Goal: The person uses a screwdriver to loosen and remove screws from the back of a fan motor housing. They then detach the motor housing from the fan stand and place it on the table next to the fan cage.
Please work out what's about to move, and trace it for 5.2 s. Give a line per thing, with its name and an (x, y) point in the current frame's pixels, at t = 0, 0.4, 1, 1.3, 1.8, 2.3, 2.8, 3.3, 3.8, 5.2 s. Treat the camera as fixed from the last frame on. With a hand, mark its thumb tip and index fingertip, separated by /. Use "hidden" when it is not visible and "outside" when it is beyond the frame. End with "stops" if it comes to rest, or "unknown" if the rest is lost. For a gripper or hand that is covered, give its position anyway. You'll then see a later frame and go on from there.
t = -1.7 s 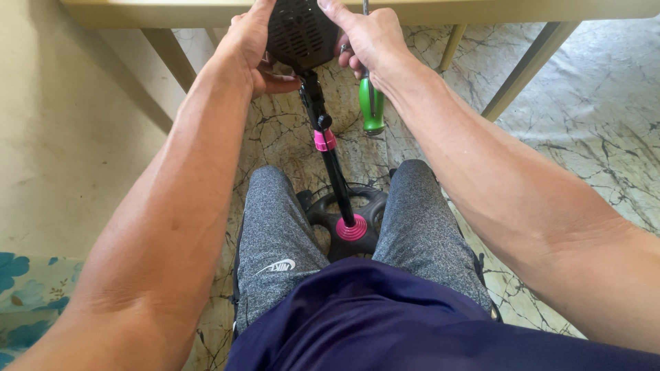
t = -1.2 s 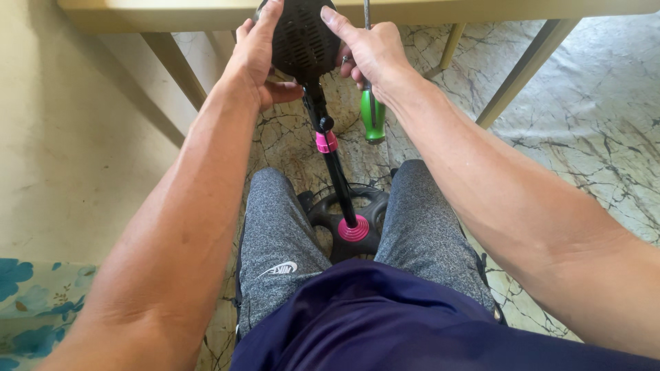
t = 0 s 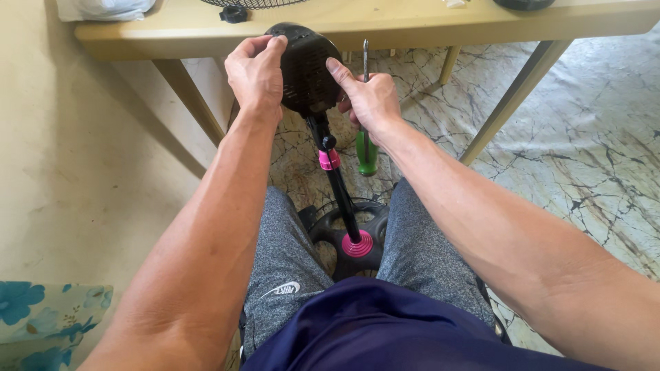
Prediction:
black pedestal fan with pink trim: (329, 159) (329, 161) (328, 157) (328, 158) (321, 157) (306, 159) (301, 158) (303, 158) (301, 162) (283, 160)
green-handled screwdriver: (366, 126) (365, 125) (366, 121) (373, 113) (362, 103) (336, 103) (323, 97) (324, 103) (319, 118) (293, 107)
left hand: (280, 40)/(276, 42) (277, 31)/(272, 36) (276, 26)/(272, 31) (281, 21)/(277, 26) (266, 19)/(264, 26) (232, 22)/(231, 31) (214, 25)/(217, 33) (224, 35)/(231, 41) (222, 43)/(224, 44) (181, 40)/(182, 43)
right hand: (332, 66)/(350, 101) (332, 67)/(349, 100) (332, 61)/(348, 96) (341, 50)/(354, 84) (329, 40)/(342, 76) (294, 40)/(309, 75) (277, 39)/(299, 73) (279, 43)/(300, 79) (278, 57)/(301, 91) (240, 57)/(266, 87)

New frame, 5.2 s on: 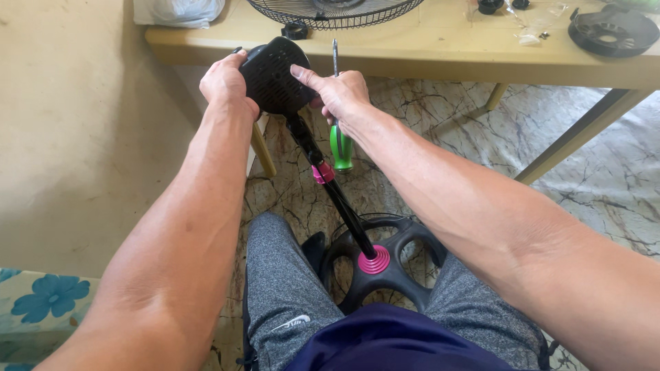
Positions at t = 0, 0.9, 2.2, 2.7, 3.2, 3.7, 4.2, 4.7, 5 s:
green-handled screwdriver: (339, 123) (342, 133) (343, 122) (338, 117) (336, 121) (339, 136) (336, 139) (340, 125) (342, 117)
left hand: (240, 51)/(240, 54) (249, 54)/(251, 56) (250, 41)/(258, 49) (246, 35)/(253, 48) (246, 42)/(251, 52) (247, 50)/(248, 57) (247, 49)/(253, 56) (246, 41)/(254, 52) (241, 35)/(251, 46)
right hand: (295, 71)/(315, 101) (304, 79)/(322, 106) (306, 70)/(321, 98) (300, 62)/(319, 91) (298, 68)/(318, 98) (304, 85)/(316, 106) (302, 89)/(311, 108) (310, 73)/(320, 91) (314, 66)/(322, 84)

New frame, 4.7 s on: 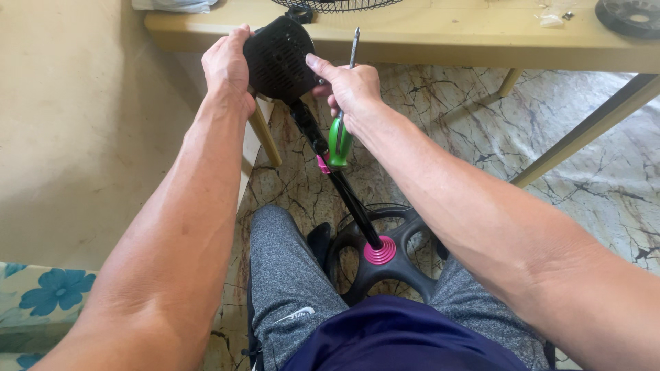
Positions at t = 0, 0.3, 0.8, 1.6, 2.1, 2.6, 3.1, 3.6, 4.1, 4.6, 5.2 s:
green-handled screwdriver: (342, 116) (345, 108) (347, 101) (352, 106) (350, 115) (349, 117) (352, 131) (349, 134) (351, 136) (354, 135) (347, 116)
left hand: (243, 29)/(252, 41) (238, 23)/(250, 34) (267, 35)/(259, 31) (274, 35)/(256, 29) (271, 46)/(260, 34) (267, 46)/(256, 34) (273, 61)/(259, 40) (269, 68)/(256, 42) (270, 72)/(252, 45) (274, 69)/(258, 44) (270, 51)/(255, 36)
right hand: (311, 62)/(322, 81) (314, 55)/(324, 73) (319, 50)/(323, 63) (323, 64)/(329, 70) (321, 74)/(325, 79) (320, 73)/(323, 79) (322, 91)/(325, 95) (317, 95)/(322, 100) (316, 98)/(321, 103) (322, 96)/(327, 102) (317, 79)/(323, 86)

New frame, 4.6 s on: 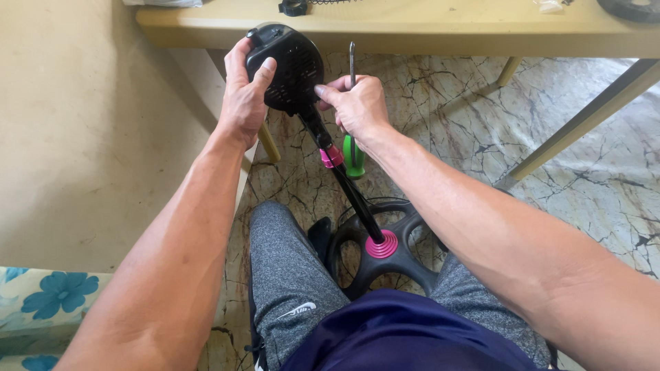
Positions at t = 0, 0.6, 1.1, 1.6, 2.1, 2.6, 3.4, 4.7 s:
green-handled screwdriver: (353, 129) (345, 109) (342, 105) (342, 116) (350, 134) (362, 141) (361, 132) (360, 128)
left hand: (271, 62)/(254, 37) (267, 44)/(252, 29) (264, 39)/(246, 23) (261, 45)/(251, 26) (267, 65)/(255, 41) (274, 72)/(261, 44) (287, 79)/(262, 44) (262, 83)/(240, 79)
right hand: (319, 89)/(324, 95) (314, 72)/(321, 79) (312, 65)/(320, 71) (314, 76)/(316, 79) (322, 95)/(324, 98) (328, 93)/(333, 103) (323, 85)/(333, 100) (321, 78)/(333, 98)

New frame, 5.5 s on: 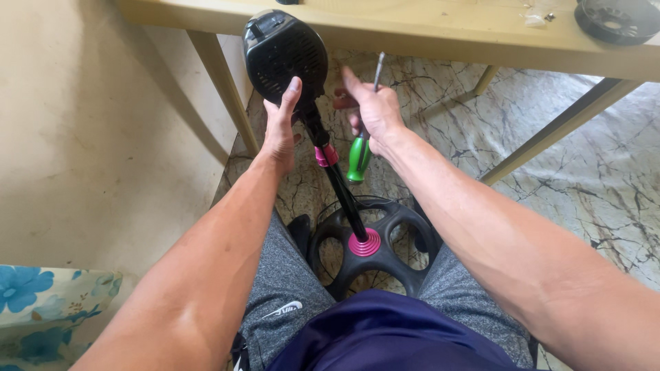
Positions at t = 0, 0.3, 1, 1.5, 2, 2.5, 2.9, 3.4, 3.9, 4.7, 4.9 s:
green-handled screwdriver: (365, 134) (361, 145) (409, 84) (414, 86) (439, 63) (455, 55) (453, 56) (447, 49) (468, 12) (464, 2) (468, 6)
small silver screw: hidden hidden (392, 41) (394, 45) hidden hidden hidden (439, 16) stops
left hand: (296, 86)/(273, 80) (297, 89)/(276, 80) (291, 88)/(285, 93) (306, 93)/(286, 100) (408, 76)/(407, 46) (427, 61)/(430, 18) (423, 60)/(427, 19) (448, 60)/(440, 70) (472, 67)/(460, 33) (427, 73)/(411, 44) (433, 71)/(420, 34)
right hand: (346, 78)/(340, 95) (344, 113)/(338, 102) (390, 43)/(391, 43) (395, 47)/(399, 46) (428, 26)/(433, 21) (433, 19)/(442, 7) (432, 18)/(447, 3) outside/(449, 11) (471, 14)/(469, 16) (464, 21)/outside (462, 31)/outside

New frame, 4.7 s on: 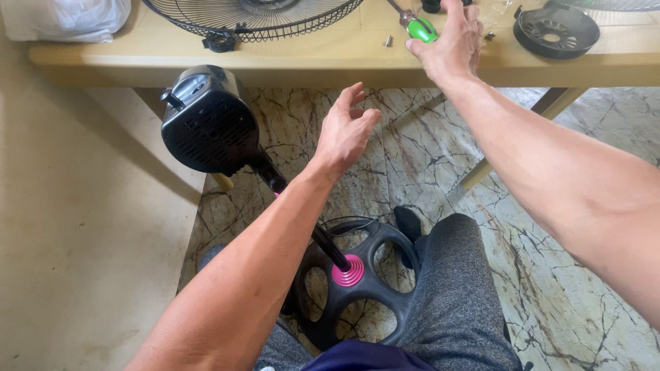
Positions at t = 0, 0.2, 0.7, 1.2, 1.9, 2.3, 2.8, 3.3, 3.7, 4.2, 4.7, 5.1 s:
black pedestal fan with pink trim: (283, 193) (283, 193) (283, 193) (283, 193) (289, 216) (294, 220) (306, 215) (315, 202) (306, 179) (278, 1) outside outside
left hand: (377, 114)/(358, 82) (382, 111)/(364, 72) (376, 124)/(356, 85) (234, 194)/(233, 198) (210, 158)/(153, 141) (217, 176)/(174, 165) (262, 191)/(244, 152) (283, 166)/(284, 145) (276, 118)/(278, 112) outside unknown
right hand: (412, 46)/(444, 4) (412, 56)/(443, 13) (411, 86)/(475, 36) (299, 173)/(298, 144) (232, 177)/(235, 167) (247, 189)/(239, 177) (273, 179)/(276, 180) (284, 179)/(292, 182) (276, 160)/(275, 155) outside outside outside

